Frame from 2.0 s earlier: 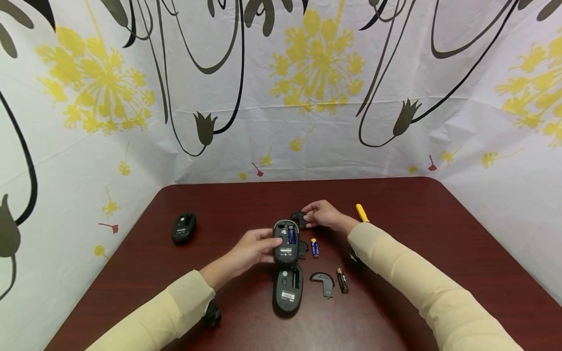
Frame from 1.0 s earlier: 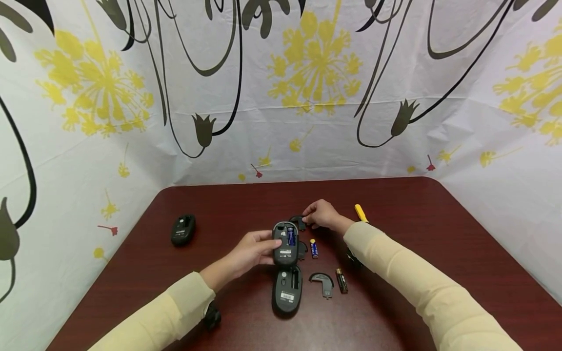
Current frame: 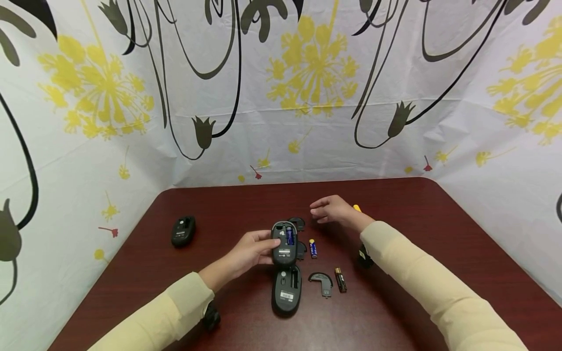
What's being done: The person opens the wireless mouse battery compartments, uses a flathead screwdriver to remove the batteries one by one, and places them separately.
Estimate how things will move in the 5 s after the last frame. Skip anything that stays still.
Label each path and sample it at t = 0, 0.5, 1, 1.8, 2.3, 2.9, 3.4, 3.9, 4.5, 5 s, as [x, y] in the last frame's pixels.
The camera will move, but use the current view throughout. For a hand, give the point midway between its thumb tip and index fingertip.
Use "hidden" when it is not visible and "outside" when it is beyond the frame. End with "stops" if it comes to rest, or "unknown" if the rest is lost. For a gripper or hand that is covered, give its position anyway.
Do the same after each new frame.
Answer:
yellow-handled flathead screwdriver: [357, 210] [357, 210] [357, 210] [362, 221] [361, 221] [361, 220] [354, 205] [341, 198] [324, 193] [309, 195]
right hand: [317, 209] [343, 196] [365, 200] [363, 209] [361, 211] [360, 207] [356, 190] [347, 181] [330, 174] [313, 187]

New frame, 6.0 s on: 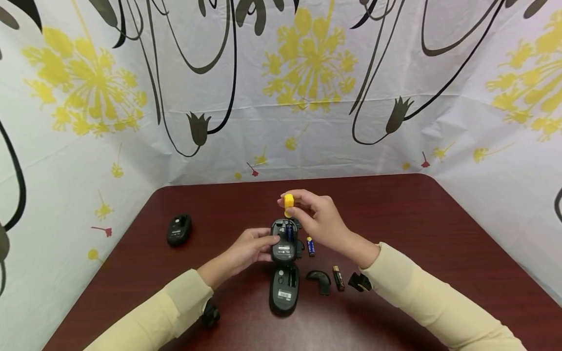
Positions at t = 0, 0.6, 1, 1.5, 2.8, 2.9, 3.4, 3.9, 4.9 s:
black wireless mouse: [284, 241] [284, 244] [285, 246] stops
yellow-handled flathead screwdriver: [289, 210] [292, 203] [295, 197] [297, 201] [300, 200] [301, 198] stops
blue AA battery: [290, 233] [291, 236] [292, 239] stops
left hand: [286, 236] [286, 239] [288, 241] stops
right hand: [289, 205] [291, 192] [296, 182] [299, 186] [305, 184] [306, 182] [304, 185] [309, 188] [313, 183]

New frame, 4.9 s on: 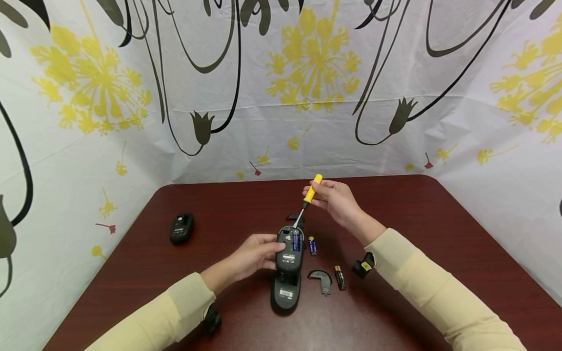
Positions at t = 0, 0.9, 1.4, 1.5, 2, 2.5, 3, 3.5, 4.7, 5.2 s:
yellow-handled flathead screwdriver: [307, 200] [348, 180] [365, 195] [367, 199] [370, 213] [367, 219] [368, 220] [369, 220] [376, 224] [376, 224]
right hand: [316, 183] [355, 162] [367, 180] [369, 184] [369, 199] [366, 205] [366, 207] [365, 208] [368, 198] [353, 196]

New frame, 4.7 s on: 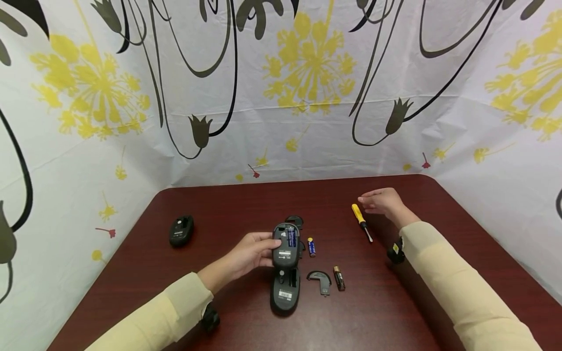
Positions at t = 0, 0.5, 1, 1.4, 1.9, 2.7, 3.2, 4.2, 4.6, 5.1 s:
blue AA battery: [292, 238] [292, 236] [292, 238] [292, 238] [294, 240] [294, 243] [294, 241] [312, 209] [322, 209] [327, 217]
right hand: [365, 198] [350, 197] [324, 207] [309, 220] [301, 232] [298, 237] [298, 233] [315, 201] [325, 202] [331, 210]

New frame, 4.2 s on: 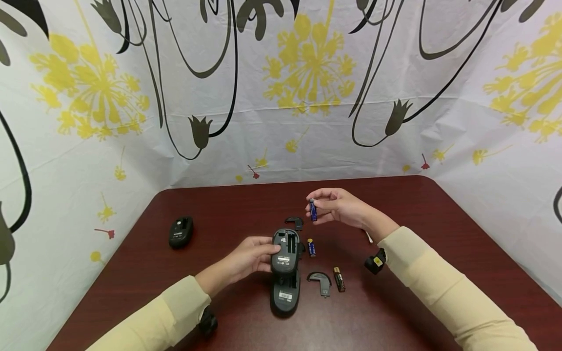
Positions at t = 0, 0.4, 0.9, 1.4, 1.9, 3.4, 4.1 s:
black wireless mouse: [284, 251] [284, 251] [282, 250] [274, 242] [258, 236] [237, 238] [235, 239]
blue AA battery: [313, 210] [322, 210] [327, 217] [328, 223] [326, 228] stops
left hand: [287, 247] [286, 247] [284, 246] [275, 239] [260, 232] [236, 232] [234, 233]
right hand: [315, 202] [325, 202] [331, 211] [332, 217] [330, 222] stops

